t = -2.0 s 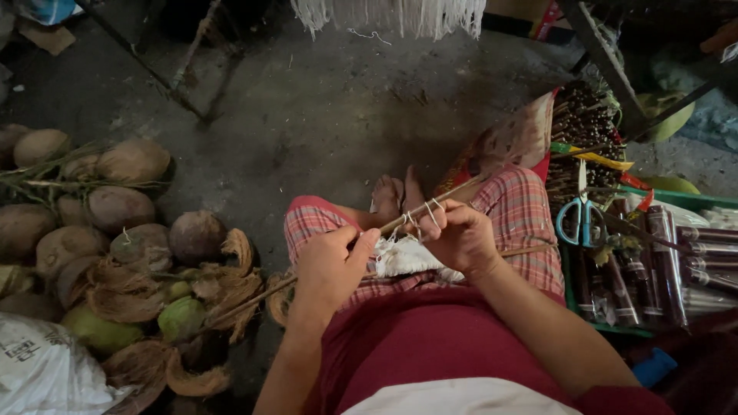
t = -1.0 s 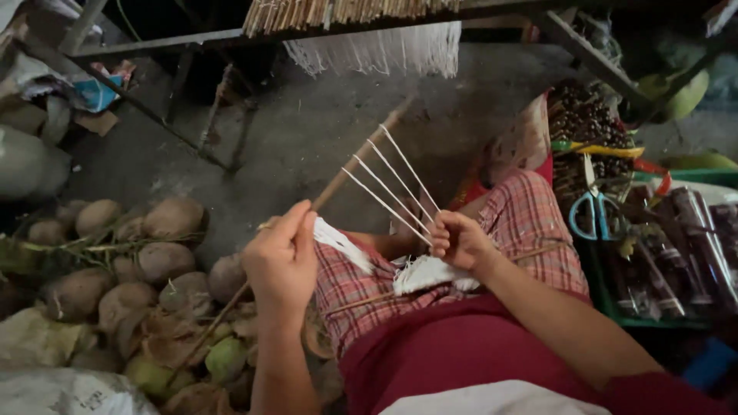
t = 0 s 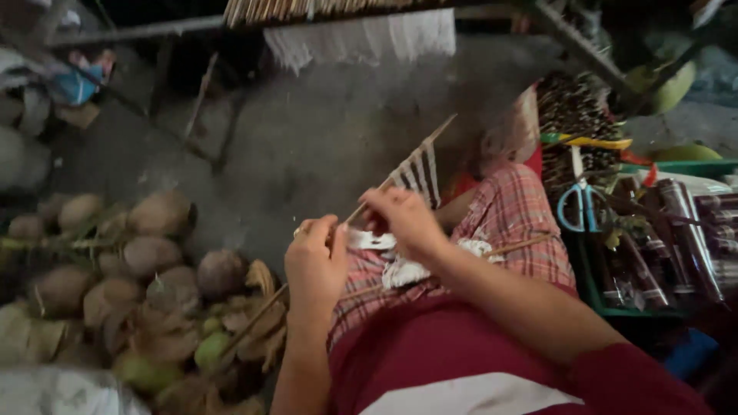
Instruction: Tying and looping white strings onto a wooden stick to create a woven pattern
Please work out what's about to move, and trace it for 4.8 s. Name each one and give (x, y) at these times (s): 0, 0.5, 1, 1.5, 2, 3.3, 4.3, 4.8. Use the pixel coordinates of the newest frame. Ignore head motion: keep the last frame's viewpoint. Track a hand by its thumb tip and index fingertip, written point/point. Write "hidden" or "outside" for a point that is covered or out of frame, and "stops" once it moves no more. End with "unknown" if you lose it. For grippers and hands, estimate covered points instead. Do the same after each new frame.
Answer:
wooden stick with hanging white strings: (344, 224) (355, 229) (355, 228) (363, 231) (360, 228) (362, 230) stops
left hand: (344, 230)/(337, 224) (345, 242)/(327, 275) (346, 243)/(332, 269) (359, 244)/(335, 267) (354, 243)/(336, 268) (351, 243)/(340, 271) (350, 245)/(340, 277) (355, 251)/(340, 272)
right hand: (364, 194)/(372, 209) (358, 239)/(360, 237) (369, 233)/(366, 233) (365, 242)/(365, 241) (366, 251)/(369, 252) (372, 235)/(374, 234) (374, 232)/(376, 242) (377, 220)/(383, 230)

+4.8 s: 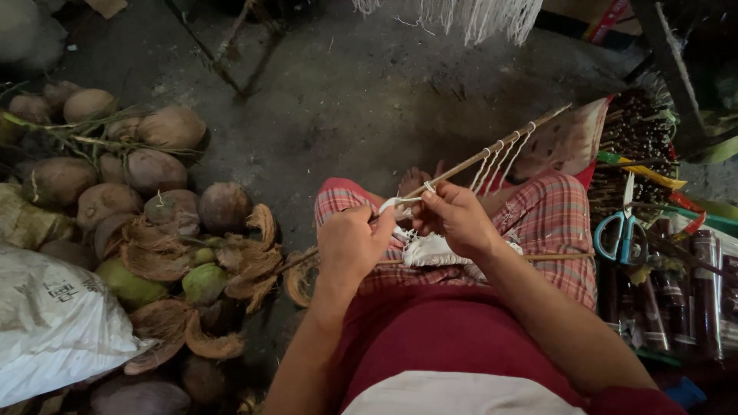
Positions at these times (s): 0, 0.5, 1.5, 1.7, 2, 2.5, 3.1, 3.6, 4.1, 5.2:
left hand: (394, 216)/(370, 233) (399, 209)/(368, 228) (398, 210)/(368, 229) (400, 210)/(370, 230) (407, 214)/(375, 233) (398, 216)/(373, 232) (413, 218)/(375, 231) (406, 214)/(380, 232) (395, 213)/(369, 227) (394, 212)/(366, 230)
right hand: (423, 190)/(425, 202) (413, 209)/(419, 217) (429, 193)/(429, 203) (423, 202)/(424, 209) (405, 218)/(415, 228) (414, 209)/(420, 217) (414, 212)/(419, 220) (429, 192)/(428, 202) (438, 187)/(439, 196) (452, 184)/(451, 191)

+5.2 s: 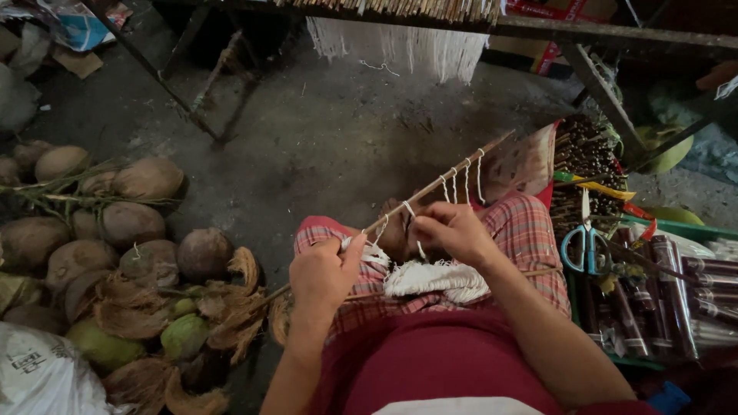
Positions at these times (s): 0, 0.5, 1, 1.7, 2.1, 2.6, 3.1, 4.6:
wooden stick with hanging white strings: (375, 225) (371, 228) (371, 229) (351, 213) (385, 219) (384, 221) (355, 207) (442, 147)
left hand: (367, 247)/(342, 267) (365, 244)/(341, 265) (365, 243)/(339, 264) (352, 226)/(319, 250) (370, 237)/(340, 260) (377, 238)/(348, 263) (349, 224)/(318, 251) (362, 218)/(342, 212)
right hand: (418, 216)/(419, 222) (427, 205)/(423, 213) (423, 234)/(418, 225) (417, 233)/(412, 223) (408, 227)/(411, 222) (450, 207)/(444, 213) (441, 208)/(437, 220) (434, 148)/(430, 156)

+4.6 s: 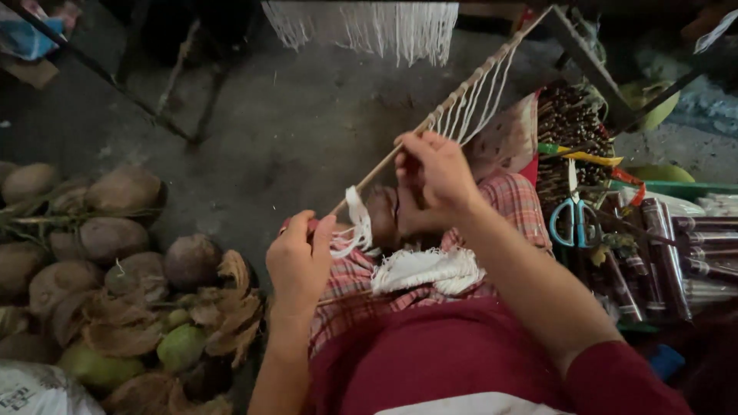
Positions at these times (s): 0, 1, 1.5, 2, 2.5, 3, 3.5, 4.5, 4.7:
wooden stick with hanging white strings: (413, 136) (437, 150) (438, 155) (444, 152) (442, 166) (441, 158) (449, 154) (441, 113) (454, 125)
wooden stick with thick white string bundle: (427, 272) (427, 272) (427, 272) (427, 272) (427, 272) (427, 272) (441, 251) (437, 264) (440, 265)
left hand: (336, 221)/(315, 216) (339, 243)/(332, 236) (353, 247)/(347, 239) (353, 240)/(347, 234) (347, 242)/(340, 241) (333, 249)/(334, 239) (417, 273)/(411, 266) (432, 276)/(418, 256) (434, 277)/(419, 265)
right hand: (405, 138)/(401, 147) (424, 160)/(421, 169) (431, 159)/(425, 167) (437, 160)/(431, 167) (434, 166)/(432, 174) (427, 166)/(428, 178) (432, 160)/(432, 171) (419, 127)/(411, 138) (423, 144)/(417, 152)

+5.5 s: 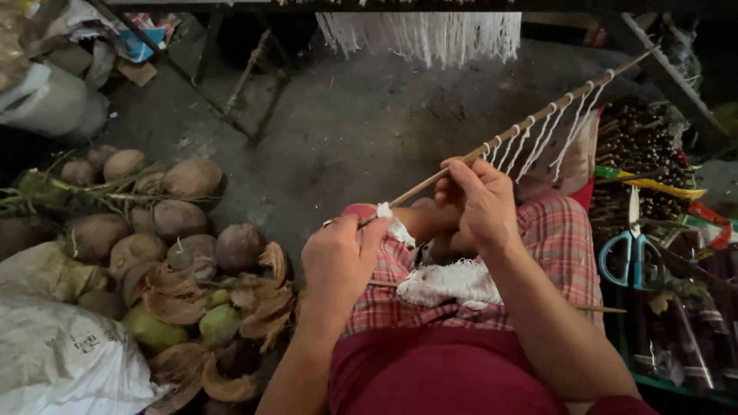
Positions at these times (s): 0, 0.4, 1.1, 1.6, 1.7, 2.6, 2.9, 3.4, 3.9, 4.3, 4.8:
wooden stick with hanging white strings: (490, 145) (495, 141) (487, 151) (495, 144) (494, 143) (483, 146) (470, 147) (483, 146) (477, 153) stops
left hand: (389, 226)/(360, 233) (388, 222)/(354, 242) (376, 226)/(359, 248) (380, 224)/(360, 248) (378, 223)/(359, 247) (384, 224)/(356, 245) (380, 224)/(355, 246) (378, 220)/(358, 245) (384, 228)/(353, 249) (375, 232)/(357, 250) (376, 231)/(356, 253)
right hand: (451, 162)/(444, 165) (435, 174)/(430, 170) (405, 208)/(405, 218) (387, 229)/(393, 225) (388, 228)/(392, 224) (388, 232)/(392, 223) (399, 212)/(402, 218) (387, 227)/(391, 224) (408, 211)/(409, 217) (407, 206)/(410, 216) (400, 220)/(397, 225)

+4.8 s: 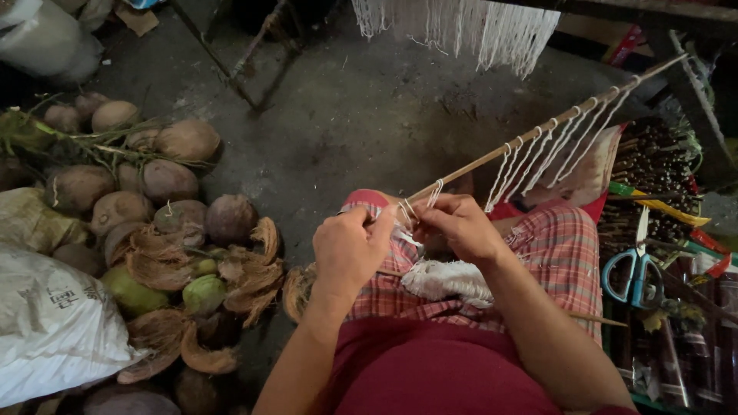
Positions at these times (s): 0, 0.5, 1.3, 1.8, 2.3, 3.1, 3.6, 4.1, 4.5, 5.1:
wooden stick with hanging white strings: (510, 146) (494, 151) (528, 160) (509, 155) (503, 68) (511, 110) (529, 115) (511, 123) (502, 124) (504, 130)
left hand: (396, 217)/(370, 237) (397, 217)/(364, 236) (414, 218)/(374, 238) (403, 214)/(367, 233) (370, 163)/(332, 192) (401, 181)/(383, 174) (386, 210)/(401, 196) (382, 214)/(400, 195) (378, 213)/(395, 197) (380, 214)/(396, 200)
right hand: (418, 209)/(413, 214) (429, 208)/(423, 202) (473, 203)/(463, 215) (505, 180)/(498, 181) (474, 189)/(472, 200) (420, 171)/(412, 172) (438, 171)/(430, 175) (415, 217)/(415, 212) (433, 195)/(427, 202) (438, 190)/(434, 197)

